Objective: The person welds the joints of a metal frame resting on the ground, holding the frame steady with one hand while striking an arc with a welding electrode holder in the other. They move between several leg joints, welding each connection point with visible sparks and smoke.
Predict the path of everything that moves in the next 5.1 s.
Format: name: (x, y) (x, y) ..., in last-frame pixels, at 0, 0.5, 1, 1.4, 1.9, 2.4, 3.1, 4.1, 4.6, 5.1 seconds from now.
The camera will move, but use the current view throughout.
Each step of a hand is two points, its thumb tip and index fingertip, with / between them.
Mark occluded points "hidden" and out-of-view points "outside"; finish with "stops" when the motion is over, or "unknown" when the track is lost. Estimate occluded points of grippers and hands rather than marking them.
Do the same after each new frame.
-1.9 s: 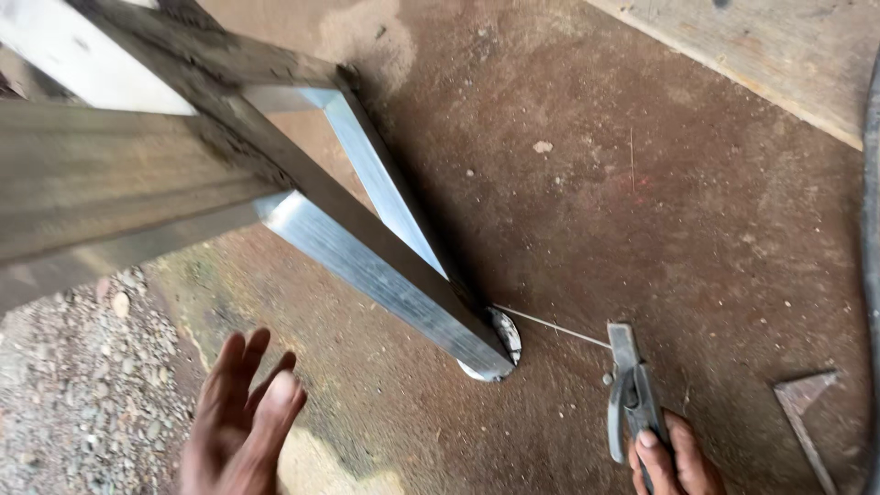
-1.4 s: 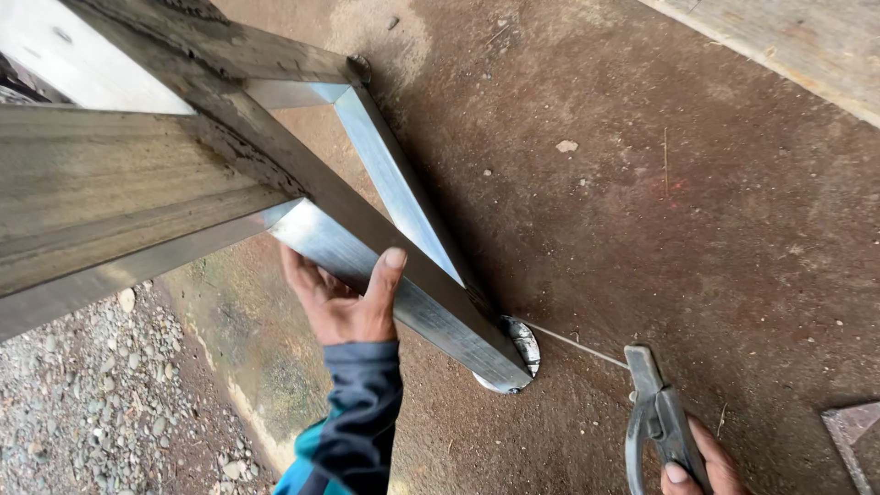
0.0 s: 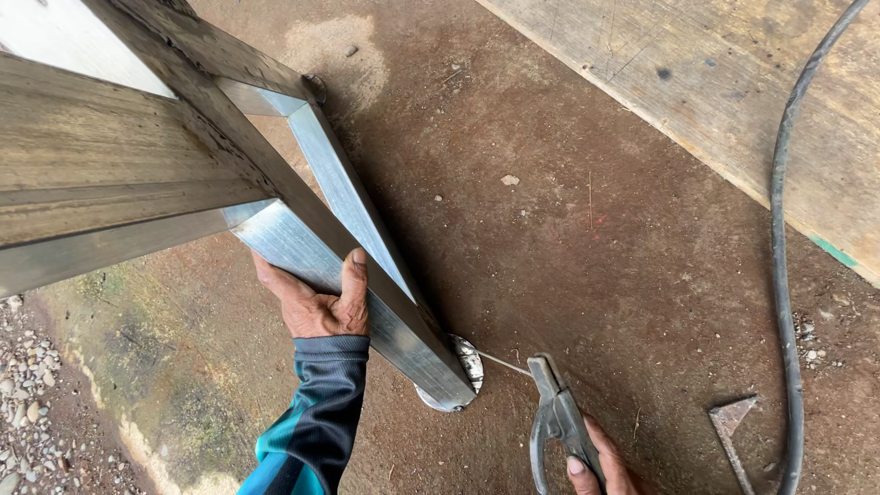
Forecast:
gray welding electrode holder with rod: (561, 414) (553, 412) (536, 417) (534, 422) (534, 426) (529, 432) (529, 439) (538, 431) stops
left hand: (358, 256)/(244, 242) (355, 255)/(243, 240) (336, 258)/(229, 242) (339, 256)/(229, 244) (340, 256)/(230, 243) (341, 255)/(231, 243) stops
right hand: (577, 452)/(590, 408) (571, 460)/(580, 417) (556, 464)/(565, 416) (552, 470)/(565, 423) (551, 473)/(565, 427) (547, 476)/(559, 431) (551, 489)/(566, 444) (556, 476)/(566, 432) stops

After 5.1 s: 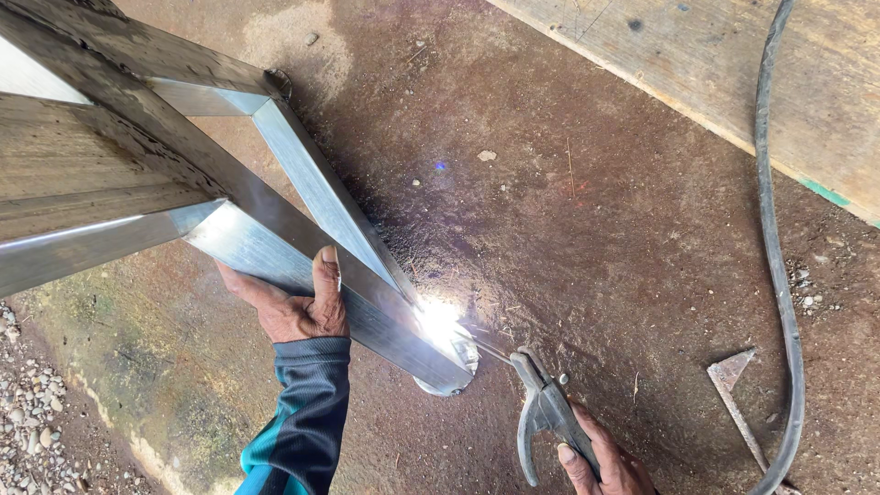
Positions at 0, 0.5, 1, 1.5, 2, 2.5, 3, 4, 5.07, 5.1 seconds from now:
gray welding electrode holder with rod: (547, 406) (564, 405) (560, 397) (557, 396) (560, 397) (568, 399) (559, 398) (567, 401) (558, 404) (557, 403)

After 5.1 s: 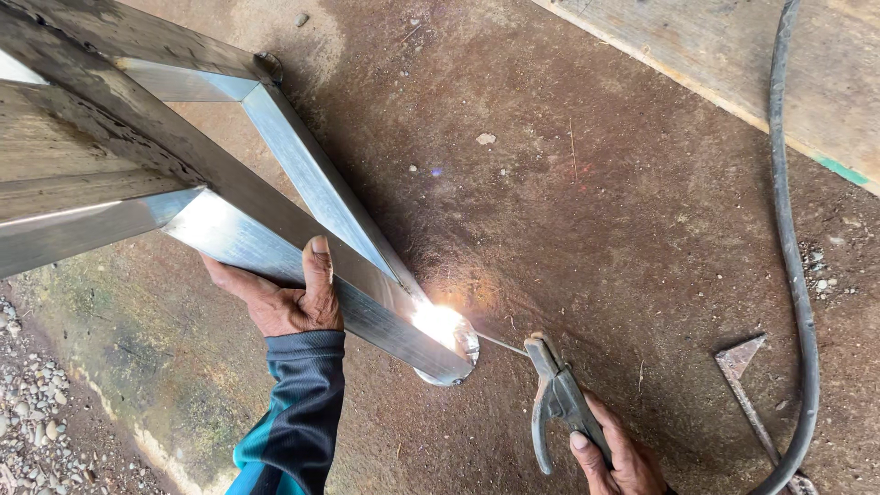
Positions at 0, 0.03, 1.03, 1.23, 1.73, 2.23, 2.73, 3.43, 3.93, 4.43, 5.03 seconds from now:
gray welding electrode holder with rod: (561, 392) (560, 391) (567, 392) (563, 395) (559, 396) (597, 410) (567, 453) (554, 442) (545, 430) (542, 434) (552, 430)
left hand: (318, 241)/(201, 241) (318, 240)/(201, 242) (320, 243)/(199, 247) (319, 243)/(198, 248) (315, 245)/(197, 248) (297, 255)/(177, 248) (203, 342)/(195, 352) (251, 302)/(229, 312) (270, 280)/(244, 295) (269, 281)/(243, 292) (269, 287)/(236, 294)
right hand: (580, 438)/(588, 394) (581, 438)/(588, 395) (584, 439)/(593, 395) (582, 441)/(592, 397) (581, 438)/(587, 394) (618, 459)/(595, 402) (549, 461)/(546, 410) (539, 448)/(534, 394) (539, 449)/(535, 392) (539, 453)/(536, 393) (552, 456)/(548, 401)

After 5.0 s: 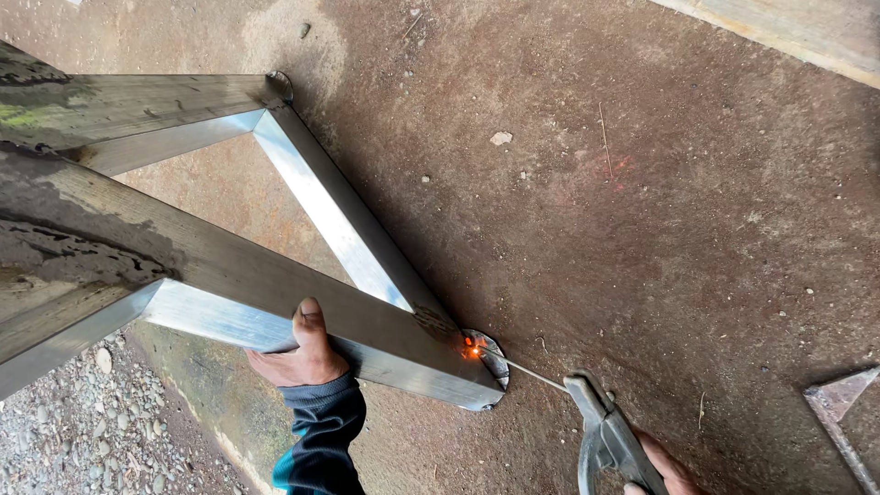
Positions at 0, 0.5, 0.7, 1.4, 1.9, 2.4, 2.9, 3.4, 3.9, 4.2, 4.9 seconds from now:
gray welding electrode holder with rod: (609, 437) (603, 436) (603, 434) (624, 437) (616, 438) (612, 435) (630, 437) (612, 433) (611, 433) (612, 432) (618, 430)
left hand: (306, 305)/(279, 313) (302, 296)/(276, 314) (297, 292)/(294, 310) (312, 301)/(289, 304) (315, 295)/(283, 309) (314, 297)/(291, 310) (313, 295)/(277, 303) (314, 300)/(281, 309) (312, 296)/(284, 307) (313, 295)/(285, 307) (315, 296)/(297, 310)
right hand: (610, 466)/(604, 406) (610, 468)/(608, 402) (611, 466)/(613, 408) (631, 468)/(626, 410) (622, 474)/(608, 413) (627, 473)/(630, 417) (639, 472)/(629, 418) (628, 471)/(636, 416) (631, 473)/(636, 419) (620, 465)/(623, 409) (632, 475)/(623, 419)

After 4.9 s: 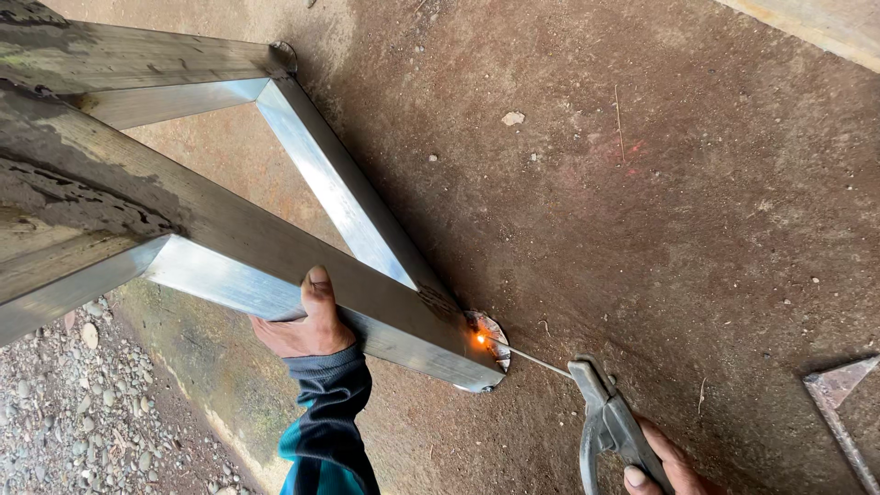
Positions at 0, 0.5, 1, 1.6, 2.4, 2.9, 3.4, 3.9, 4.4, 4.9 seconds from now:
gray welding electrode holder with rod: (609, 418) (603, 418) (631, 434) (608, 434) (611, 432) (610, 425) (606, 423) (620, 425) (609, 423) (608, 422)
left hand: (313, 274)/(294, 287) (313, 272)/(276, 284) (309, 270)/(281, 280) (312, 272)/(280, 282) (308, 267)/(273, 281) (311, 267)/(263, 285) (312, 270)/(273, 286) stops
right hand: (621, 462)/(614, 408) (620, 451)/(623, 406) (630, 478)/(620, 414) (622, 469)/(620, 411) (638, 459)/(642, 419) (632, 469)/(635, 423) (635, 465)/(632, 416) (639, 473)/(641, 422) (639, 468)/(643, 424) (635, 467)/(640, 420)

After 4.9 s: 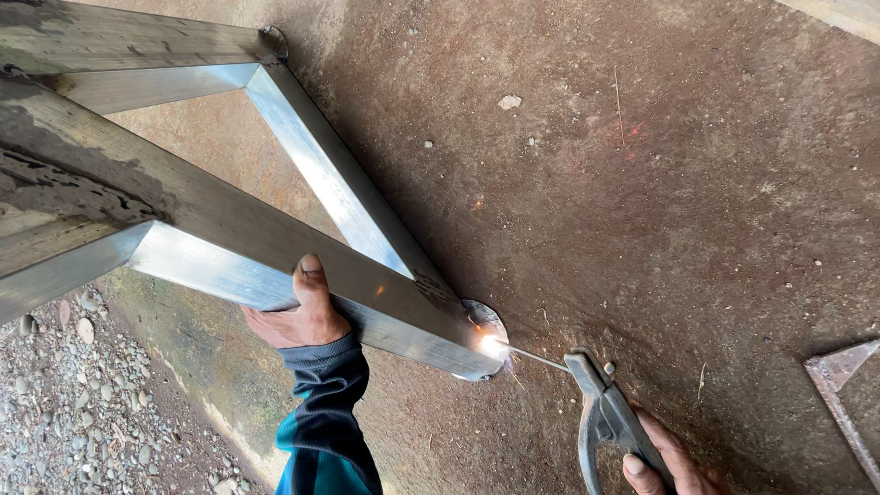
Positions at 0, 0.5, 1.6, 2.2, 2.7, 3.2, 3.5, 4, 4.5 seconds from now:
gray welding electrode holder with rod: (606, 410) (622, 412) (611, 413) (619, 416) (615, 414) (629, 422) (625, 419) (622, 419) (629, 423)
right hand: (634, 454)/(639, 407) (644, 457)/(640, 411) (635, 453)/(637, 411) (647, 459)/(648, 414) (641, 459)/(643, 413) (638, 473)/(627, 418) (639, 467)/(629, 416) (633, 457)/(635, 413) (654, 472)/(647, 421)

